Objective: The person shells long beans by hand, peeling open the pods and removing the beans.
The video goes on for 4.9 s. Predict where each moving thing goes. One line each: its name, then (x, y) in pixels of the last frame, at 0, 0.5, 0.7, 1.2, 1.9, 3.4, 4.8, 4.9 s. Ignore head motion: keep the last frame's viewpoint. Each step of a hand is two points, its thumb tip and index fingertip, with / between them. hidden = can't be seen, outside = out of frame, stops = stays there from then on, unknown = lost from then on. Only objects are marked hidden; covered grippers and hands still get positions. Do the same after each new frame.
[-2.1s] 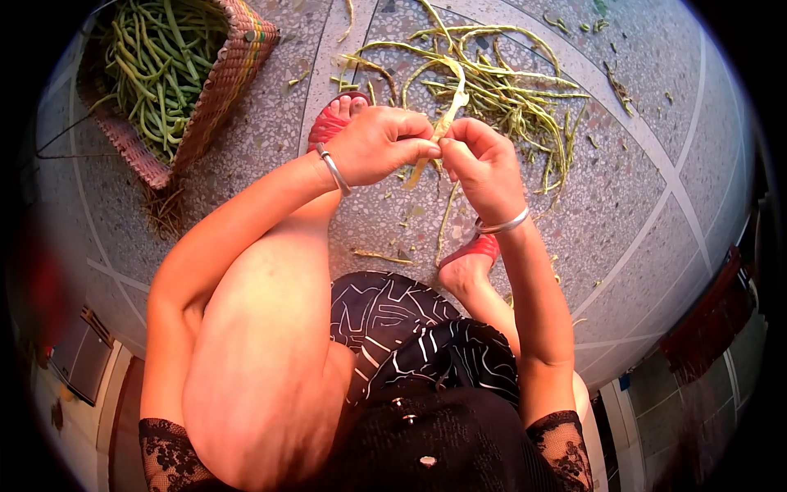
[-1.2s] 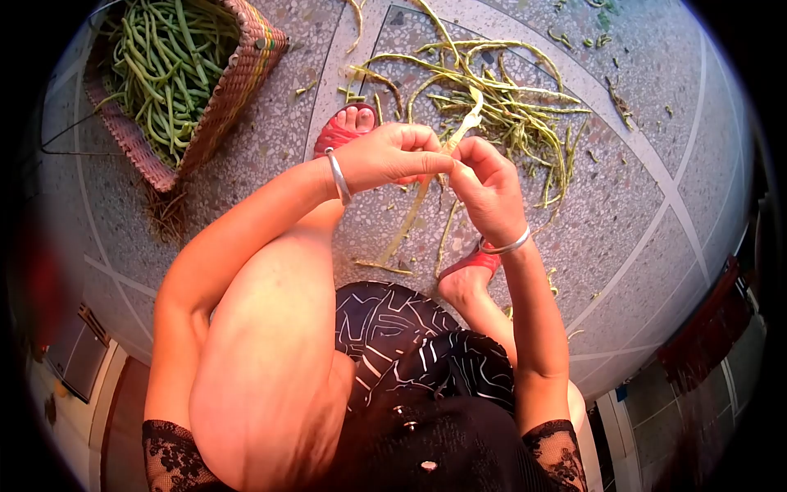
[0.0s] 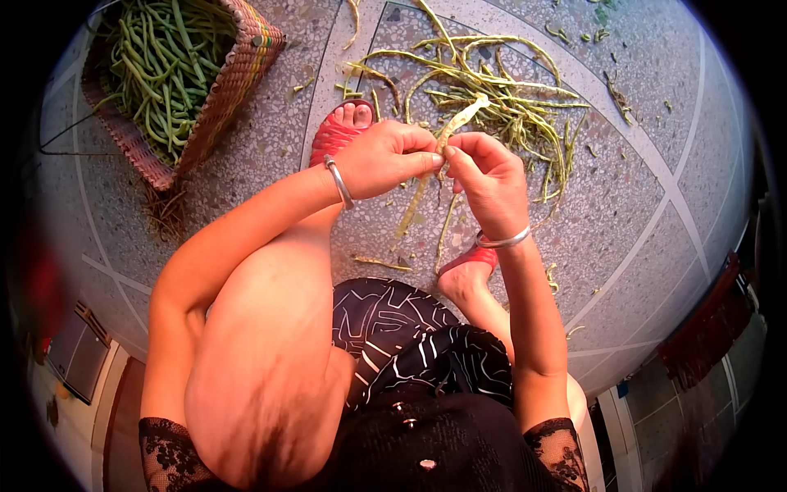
pale yellow-green long bean pod: (444, 138) (449, 139) (440, 135) (445, 133) (453, 134) (481, 202) stops
left hand: (439, 163)/(431, 170) (443, 164)/(433, 175) (447, 152)/(430, 165) (440, 143)/(437, 159) (434, 152)/(434, 160) (411, 127)/(423, 140) outside outside
right hand: (449, 150)/(446, 148) (450, 151)/(445, 154) (445, 154)/(439, 155) (452, 144)/(443, 145) (460, 135)/(455, 135) (545, 100)/(544, 95) outside outside

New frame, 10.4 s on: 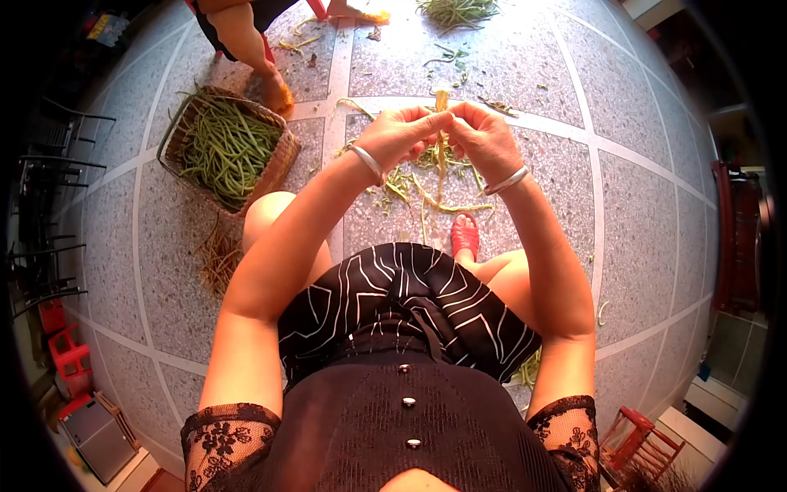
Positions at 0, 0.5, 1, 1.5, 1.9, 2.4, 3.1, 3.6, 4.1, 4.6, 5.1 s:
left hand: (444, 118)/(444, 126) (433, 119)/(438, 123) (422, 121)/(434, 119) (417, 107)/(426, 115) (438, 122)/(440, 123) (439, 122)/(440, 123) (436, 118)/(443, 121) (434, 115)/(438, 125) (431, 116)/(437, 129) (433, 117)/(434, 132) (425, 124)/(429, 129)
right hand: (445, 119)/(442, 124) (442, 120)/(439, 125) (444, 118)/(440, 122) (451, 113)/(444, 116) (462, 107)/(454, 108) (449, 118)/(443, 117) (448, 119)/(439, 120) (442, 116)/(434, 116) (443, 125)/(437, 123) (444, 128)/(437, 127) (433, 129)/(429, 127)

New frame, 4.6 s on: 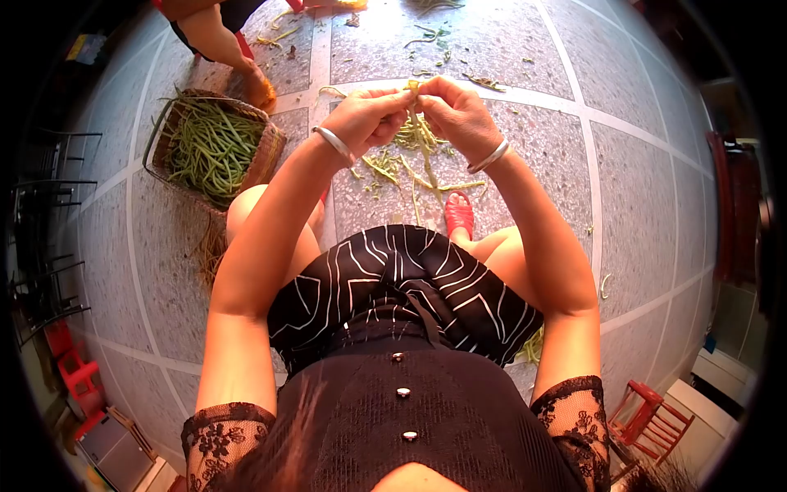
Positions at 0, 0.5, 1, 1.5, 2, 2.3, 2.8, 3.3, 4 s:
right hand: (420, 103)/(414, 102) (409, 104)/(406, 103) (413, 99)/(409, 100) (421, 91)/(415, 94) (442, 80)/(433, 83) (428, 87)/(420, 89) (419, 96)/(417, 98) (427, 91)/(417, 97) (424, 91)/(416, 94)

